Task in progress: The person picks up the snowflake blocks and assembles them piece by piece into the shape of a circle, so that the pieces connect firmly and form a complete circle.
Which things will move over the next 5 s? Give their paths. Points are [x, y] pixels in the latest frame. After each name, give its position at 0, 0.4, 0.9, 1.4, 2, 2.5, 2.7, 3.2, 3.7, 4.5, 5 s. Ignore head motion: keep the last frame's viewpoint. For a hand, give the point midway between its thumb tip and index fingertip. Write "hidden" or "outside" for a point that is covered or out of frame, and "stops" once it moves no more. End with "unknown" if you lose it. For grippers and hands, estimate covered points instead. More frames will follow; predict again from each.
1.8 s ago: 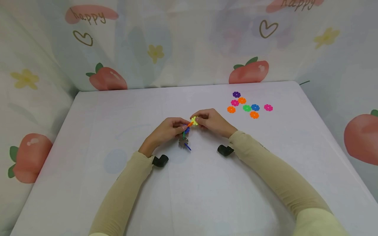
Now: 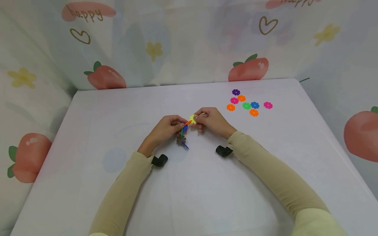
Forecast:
yellow snowflake block: [193, 119] [194, 118] [193, 118] [193, 120] [203, 110] [198, 111] [196, 114] [194, 116] [193, 120] [191, 121] [188, 123]
right hand: [200, 118] [202, 116] [201, 116] [201, 119] [210, 110] [207, 109] [205, 111] [203, 115] [202, 119] [201, 117] [217, 108]

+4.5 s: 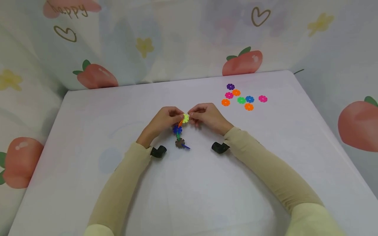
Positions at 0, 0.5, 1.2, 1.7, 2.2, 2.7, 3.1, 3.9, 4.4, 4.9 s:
yellow snowflake block: [185, 118] [182, 120] [179, 123] [178, 124] [178, 125] [178, 125] [178, 125] [180, 125] stops
pink snowflake block: [229, 95] [229, 95] [229, 95] [229, 95] [229, 95] [230, 97] [229, 97] [207, 109] [193, 119] [187, 123]
left hand: [191, 116] [188, 118] [184, 123] [184, 124] [184, 125] [183, 125] [183, 125] stops
right hand: [196, 114] [211, 104] [231, 97] [232, 102] [236, 99] [237, 97] [237, 96] [215, 107] [201, 117] [195, 122]

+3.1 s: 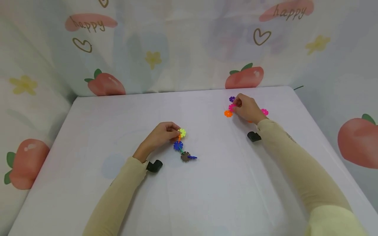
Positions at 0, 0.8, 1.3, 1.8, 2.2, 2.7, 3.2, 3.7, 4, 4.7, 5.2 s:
pink snowflake block: [232, 108] [210, 119] [197, 127] [191, 130] [190, 131] [188, 133] [187, 131] [184, 133] [184, 132] [184, 129] [184, 127]
orange snowflake block: [228, 113] [228, 113] [228, 113] [228, 113] [228, 113] [228, 113] [228, 113] [228, 113] [228, 113] [228, 113] [221, 115]
right hand: [239, 107] [218, 117] [204, 126] [198, 130] [196, 131] [194, 133] [197, 126] [216, 109] [227, 108] [235, 113] [228, 113]

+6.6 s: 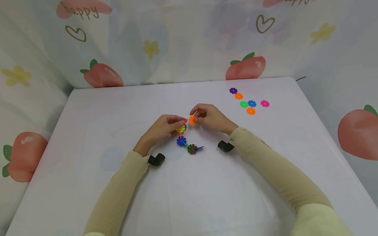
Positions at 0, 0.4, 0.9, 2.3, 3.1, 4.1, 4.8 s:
chain of interlocked snowflake blocks: [181, 141] [181, 142] [177, 144] [179, 146] [179, 148] [178, 151] [178, 152]
yellow snowflake block: [181, 128] [182, 129] [181, 132] [182, 133] [178, 135] [175, 138] [174, 139]
pink snowflake block: [184, 122] [186, 123] [186, 126] [186, 127] [183, 130] [179, 131] [178, 133]
orange snowflake block: [193, 120] [192, 122] [192, 124] [191, 124] [188, 125] [183, 127] [182, 128]
right hand: [199, 118] [198, 120] [198, 122] [199, 121] [205, 111] [256, 93] [271, 103]

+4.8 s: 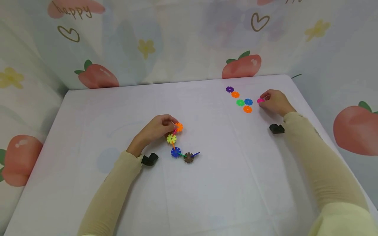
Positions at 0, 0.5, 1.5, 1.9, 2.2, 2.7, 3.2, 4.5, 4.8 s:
pink snowflake block: [261, 100] [261, 101] [228, 107] [219, 110] [211, 113] [195, 121] [187, 126] [183, 128] [184, 127]
right hand: [267, 101] [266, 100] [234, 106] [224, 110] [217, 114] [202, 123] [194, 128] [190, 129] [194, 125]

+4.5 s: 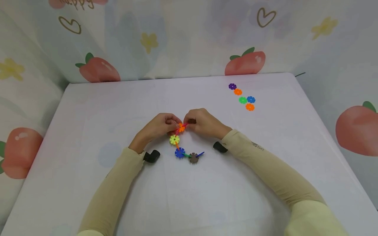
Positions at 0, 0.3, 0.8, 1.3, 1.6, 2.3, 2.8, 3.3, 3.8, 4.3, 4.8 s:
yellow snowflake block: [174, 140] [174, 140] [174, 142] [171, 145] [170, 147] stops
pink snowflake block: [177, 133] [177, 133] [175, 136] [171, 138] [170, 140] stops
orange snowflake block: [181, 128] [180, 128] [178, 131] [174, 132] [171, 133] stops
pink snowflake block: [185, 125] [186, 123] [183, 126] [178, 127] stops
light blue snowflake block: [251, 100] [251, 100] [251, 100] [251, 100] [251, 100] [252, 99] [249, 99] [235, 102] [219, 109] [203, 115] [192, 122]
right hand: [192, 126] [196, 122] [213, 108] [244, 96] [253, 95] [259, 99] [255, 98] [240, 102] [223, 109] [208, 116] [196, 119]

